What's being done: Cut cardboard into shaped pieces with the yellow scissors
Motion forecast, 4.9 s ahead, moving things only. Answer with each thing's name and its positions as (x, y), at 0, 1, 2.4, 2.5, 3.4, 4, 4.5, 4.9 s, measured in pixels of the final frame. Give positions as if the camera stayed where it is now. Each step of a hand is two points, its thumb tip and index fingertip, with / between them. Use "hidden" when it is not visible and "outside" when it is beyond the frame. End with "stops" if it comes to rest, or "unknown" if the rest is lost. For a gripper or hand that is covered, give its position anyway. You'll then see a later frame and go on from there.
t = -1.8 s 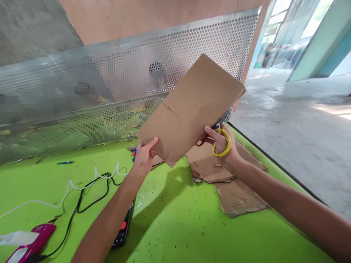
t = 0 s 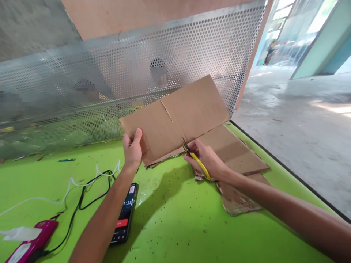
yellow-handled scissors: (194, 156) (196, 152) (195, 151) (195, 151) (197, 149) (200, 148) stops
brown cardboard piece with small slit: (175, 120) (180, 124) (178, 120) (178, 121) (181, 126) stops
left hand: (141, 128)/(137, 126) (148, 131)/(145, 128) (145, 131)/(141, 126) (146, 131)/(142, 127) (152, 134)/(148, 129) (157, 135)/(153, 131) (155, 135)/(152, 133) (157, 136)/(154, 135)
right hand: (185, 158)/(189, 153) (186, 151)/(195, 150) (184, 149)/(195, 159) (184, 149)/(194, 158) (187, 146)/(198, 157) (189, 145)/(200, 160) (189, 145)/(199, 154) (189, 146)/(202, 160)

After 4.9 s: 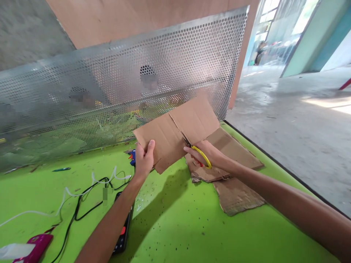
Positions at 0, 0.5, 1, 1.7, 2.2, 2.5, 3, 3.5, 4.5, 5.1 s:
yellow-handled scissors: (195, 149) (195, 148) (193, 148) (195, 147) (195, 148) (196, 148) (200, 145) (201, 140) (195, 152) (205, 137)
brown cardboard piece with small slit: (177, 131) (177, 132) (177, 129) (177, 132) (175, 134) (166, 144) (165, 145) (160, 146) (173, 187) (174, 156)
brown cardboard offcut: hidden hidden hidden hidden hidden (196, 122) (172, 148) stops
left hand: (152, 140)/(149, 139) (153, 140)/(150, 137) (160, 142)/(150, 136) (162, 144)/(153, 137) (163, 144)/(155, 137) (166, 146)/(158, 140) (163, 145)/(154, 137) (156, 145)/(149, 138) (173, 178)/(176, 170) (157, 148)/(154, 146)
right hand: (184, 148)/(198, 162) (184, 147)/(196, 158) (185, 147)/(195, 155) (184, 145)/(199, 156) (184, 147)/(198, 157) (185, 145)/(199, 159) (187, 143)/(201, 152) (188, 140)/(193, 150) (185, 161)/(195, 162) (191, 141)/(196, 142)

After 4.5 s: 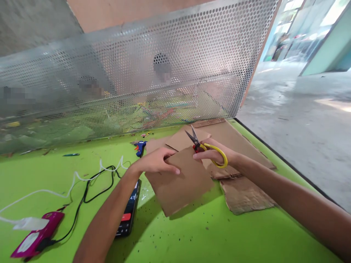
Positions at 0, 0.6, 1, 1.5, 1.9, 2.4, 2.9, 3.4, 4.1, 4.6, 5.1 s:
yellow-handled scissors: (204, 147) (216, 133) (210, 137) (207, 142) (203, 147) (201, 151) (197, 161) (197, 161) (197, 162) (199, 164) (199, 164)
brown cardboard piece with small slit: (179, 180) (182, 150) (171, 148) (162, 135) (162, 138) (151, 136) (149, 136) (150, 137) (152, 138) stops
left hand: (181, 171)/(183, 163) (166, 140)/(161, 137) (156, 133)/(151, 129) (141, 124)/(134, 123) (148, 128)/(144, 125) (136, 125)/(132, 123) (134, 124)/(130, 123) (136, 125)/(132, 123) (140, 127)/(135, 125) stops
right hand: (193, 155)/(203, 158) (200, 136)/(205, 137) (195, 141)/(199, 145) (192, 145)/(193, 152) (189, 151)/(196, 158) (186, 152)/(195, 156) (185, 164)/(198, 166) (185, 165)/(198, 166) (187, 166)/(202, 167) (189, 167)/(204, 168) (188, 167)/(202, 169)

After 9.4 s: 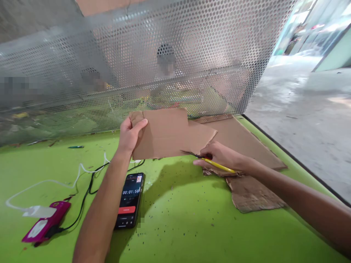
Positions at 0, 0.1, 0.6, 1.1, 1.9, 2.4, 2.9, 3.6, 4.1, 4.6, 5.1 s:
left hand: (148, 120)/(144, 118) (147, 119)/(143, 118) (148, 120)/(143, 118) (147, 119)/(143, 117) (149, 119)/(146, 118) (148, 119)/(145, 117) (142, 116)/(142, 116) stops

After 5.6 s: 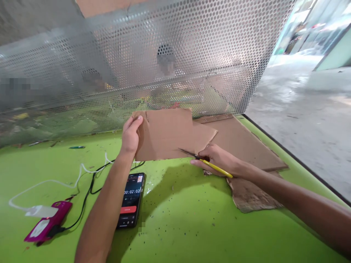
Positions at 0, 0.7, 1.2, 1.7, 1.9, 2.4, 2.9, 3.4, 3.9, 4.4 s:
yellow-handled scissors: (204, 161) (205, 160) (202, 161) (212, 144) (213, 140) (227, 130) (212, 144) (221, 133) (214, 138) (221, 132)
brown cardboard piece with small slit: (164, 134) (165, 135) (163, 134) (158, 127) (166, 126) (179, 123) (169, 131) (178, 139) (174, 145) (186, 155)
left hand: (143, 117)/(142, 115) (145, 117)/(145, 116) (141, 115)/(142, 115) (132, 113)/(131, 114) (139, 113)/(139, 116) (152, 119)/(151, 117) (146, 118)/(143, 117) (158, 126)/(155, 122) (164, 132)/(158, 126) (172, 146)/(168, 142)
right hand: (189, 164)/(210, 166) (190, 164)/(208, 167) (187, 164)/(207, 167) (195, 143)/(202, 152) (197, 140)/(198, 148) (210, 129)/(209, 139) (198, 153)/(201, 155) (202, 137)/(207, 137) (198, 145)/(205, 145) (203, 136)/(208, 133)

